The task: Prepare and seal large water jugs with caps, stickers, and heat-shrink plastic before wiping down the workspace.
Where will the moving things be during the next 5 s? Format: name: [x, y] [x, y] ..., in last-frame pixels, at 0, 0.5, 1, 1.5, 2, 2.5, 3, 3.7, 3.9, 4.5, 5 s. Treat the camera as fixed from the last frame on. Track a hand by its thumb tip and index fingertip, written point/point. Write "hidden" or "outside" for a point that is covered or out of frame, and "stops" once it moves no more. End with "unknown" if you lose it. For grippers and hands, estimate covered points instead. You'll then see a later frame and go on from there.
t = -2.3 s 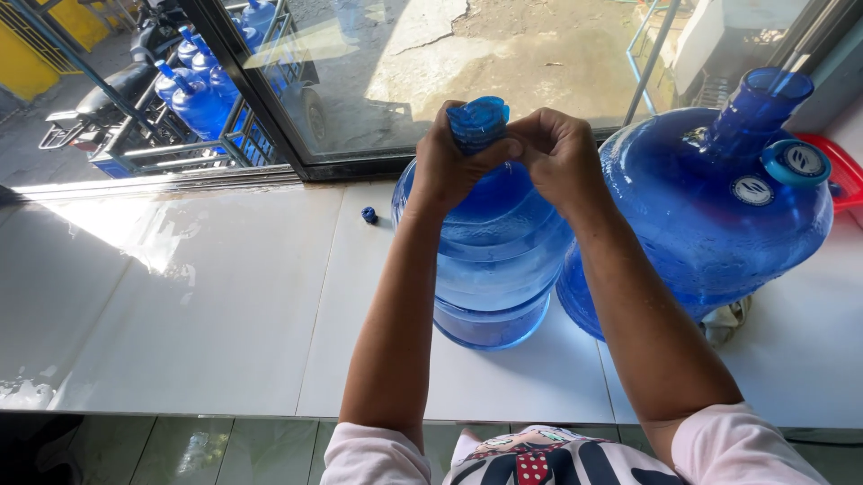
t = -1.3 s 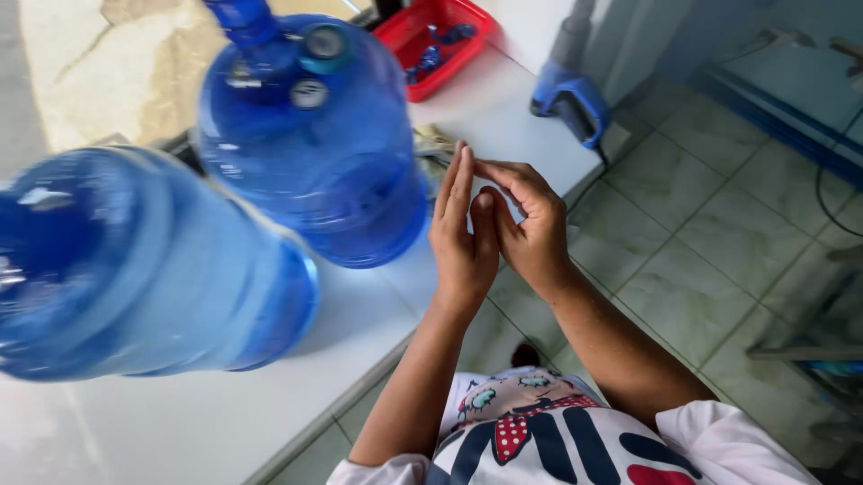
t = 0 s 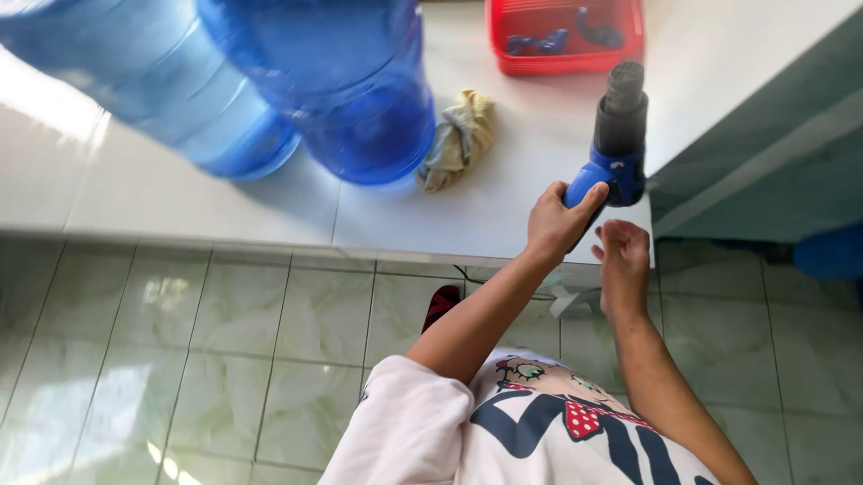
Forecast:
filled light-blue water jug: [169, 81] [169, 81] [169, 81] [169, 81] [169, 81] [151, 88] [117, 87] [77, 84] [141, 91] outside outside
blue and black heat gun: [614, 155] [445, 200] outside [10, 79] outside outside outside outside outside outside outside
left hand: [603, 187]/[575, 200] [379, 214]/[405, 219] [36, 157]/[116, 195] [27, 63]/[120, 96] outside outside outside outside outside outside outside
right hand: [604, 229]/[609, 221] [493, 258]/[454, 215] [101, 261]/[86, 210] [145, 172]/[140, 122] [189, 87]/[186, 64] [84, 69]/[148, 36] [59, 39]/[132, 29] [67, 66]/[124, 56] [104, 56]/[147, 47] [149, 37]/[165, 28] [167, 31]/[176, 25]

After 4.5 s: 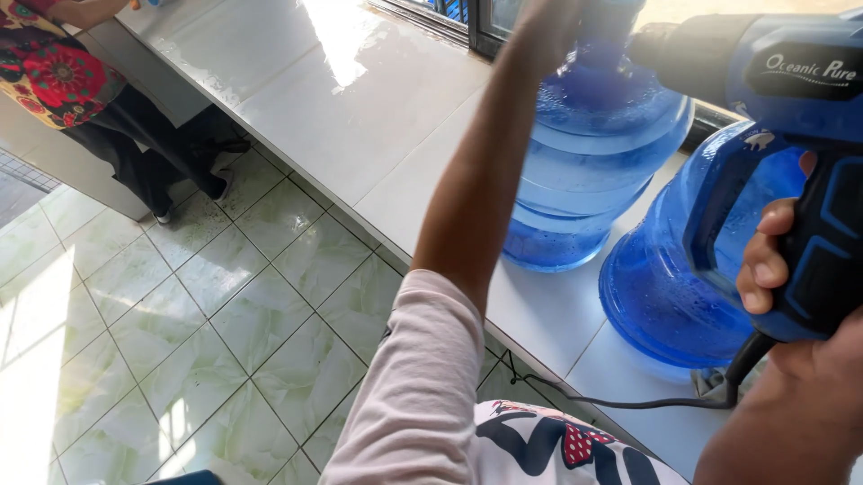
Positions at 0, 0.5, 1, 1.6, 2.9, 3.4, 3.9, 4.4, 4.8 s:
blue and black heat gun: [802, 121] [859, 113] outside outside [836, 146] [850, 164] [849, 163] [793, 176] [783, 217]
left hand: outside outside outside outside outside outside outside/[583, 17] [466, 88]/[495, 54] [598, 232]/[644, 239]
right hand: outside/[812, 190] outside/[844, 200] outside/[838, 177] outside/[824, 165] outside/[789, 195] outside/[795, 218] outside/[802, 212] [818, 268]/[737, 219] [766, 326]/[722, 250]

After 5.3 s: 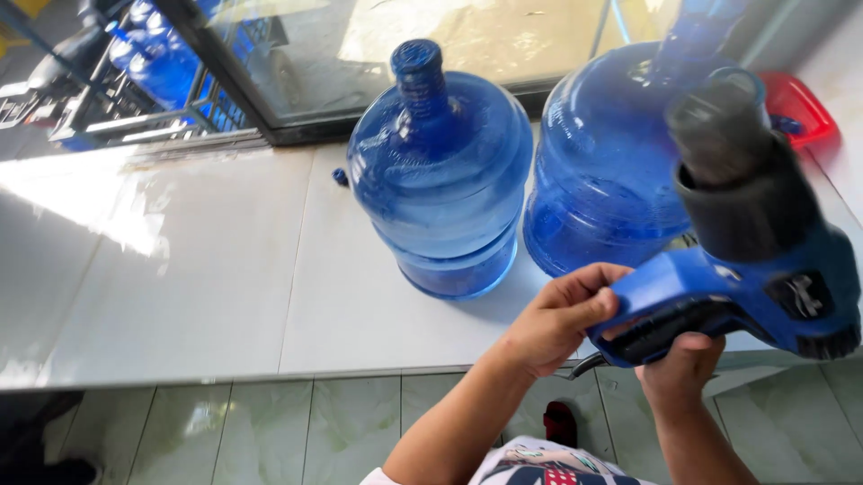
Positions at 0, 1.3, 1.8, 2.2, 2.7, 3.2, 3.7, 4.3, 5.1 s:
filled light-blue water jug: [445, 182] [445, 182] [445, 182] [445, 182] [426, 199] [432, 196] [421, 195] [421, 194] [423, 201]
blue and black heat gun: [748, 256] [769, 239] [782, 261] stops
left hand: [609, 292]/[634, 280] [755, 280]/[739, 271] [705, 256]/[713, 227] [472, 158]/[466, 122] [353, 68]/[411, 96] [356, 67]/[410, 114] [364, 76]/[370, 49] [365, 74]/[370, 62] [364, 76]/[380, 70]
right hand: [702, 349]/[664, 291] [758, 288]/[745, 279] [723, 260]/[734, 221] [510, 176]/[518, 118] [396, 57]/[389, 60] [389, 55]/[391, 54] [401, 60]/[386, 62] [402, 81]/[409, 37] [404, 90]/[402, 55]

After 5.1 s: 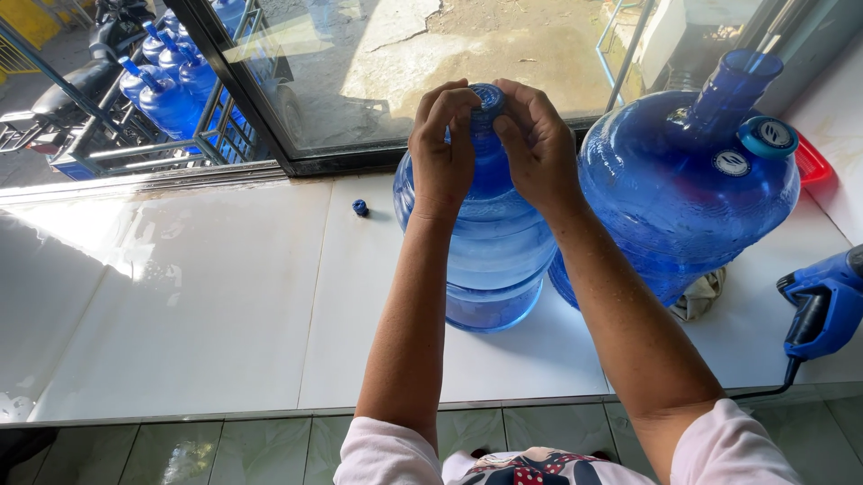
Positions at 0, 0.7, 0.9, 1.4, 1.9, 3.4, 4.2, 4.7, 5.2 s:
filled light-blue water jug: [485, 226] [490, 219] [496, 220] [483, 237] [454, 267] [236, 223] [216, 183] [214, 162] [234, 171]
left hand: [460, 103]/[477, 98] [456, 132]/[453, 111] [464, 149]/[457, 123] [446, 207]/[416, 172] [441, 289]/[417, 256] [215, 221]/[216, 196] [189, 158]/[185, 137] [188, 134]/[181, 116] [199, 129]/[187, 116]
right hand: [499, 118]/[500, 84] [523, 149]/[528, 138] [520, 163]/[526, 144] [515, 194]/[500, 162] [473, 252]/[461, 202] [235, 201]/[230, 181] [196, 137]/[192, 122] [195, 113]/[185, 104] unknown

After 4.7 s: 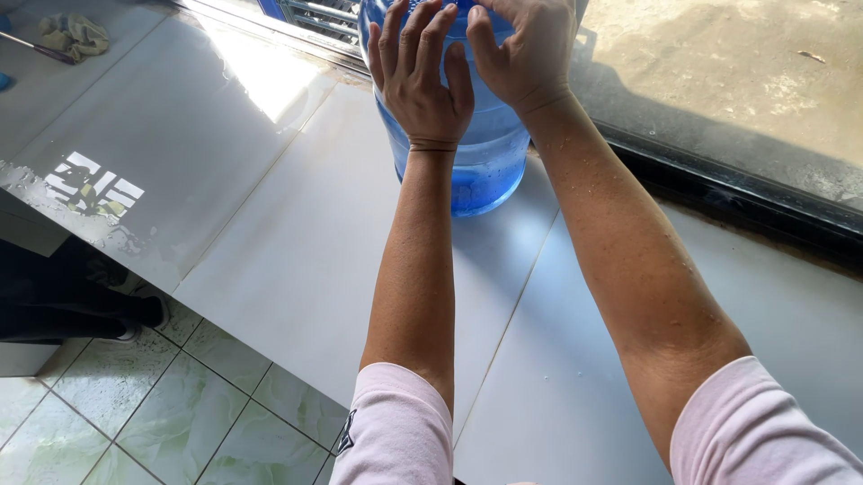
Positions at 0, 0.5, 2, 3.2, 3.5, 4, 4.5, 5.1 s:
filled light-blue water jug: [465, 101] [469, 112] [468, 75] stops
yellow wiping cloth: outside outside outside outside outside outside [748, 464] [808, 246]
left hand: [449, 43]/[451, 8] [456, 35]/[449, 7] outside outside outside outside outside/[694, 463] [733, 265]/[760, 245]

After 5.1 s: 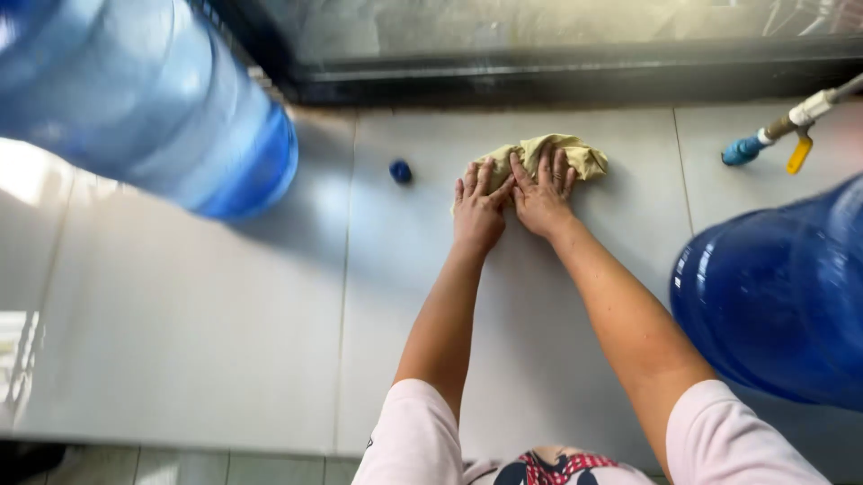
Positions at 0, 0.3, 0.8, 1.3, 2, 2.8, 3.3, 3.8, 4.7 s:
yellow wiping cloth: [539, 159] [543, 124] [484, 257] [374, 423] [370, 200] [289, 352] [205, 406] [148, 262] [155, 295]
left hand: [500, 194]/[513, 168] [495, 161]/[514, 142] [431, 306]/[453, 290] [305, 434]/[333, 423] [377, 226]/[366, 186] [300, 381]/[303, 348] [224, 434]/[224, 404] [168, 286]/[157, 257] [156, 323]/[169, 291]
right hand: [512, 187]/[510, 151] [515, 154]/[518, 124] [460, 297]/[464, 269] [366, 462]/[366, 415] [384, 215]/[404, 179] [319, 370]/[326, 328] [249, 431]/[256, 379] [180, 285]/[179, 243] [180, 328]/[192, 298]

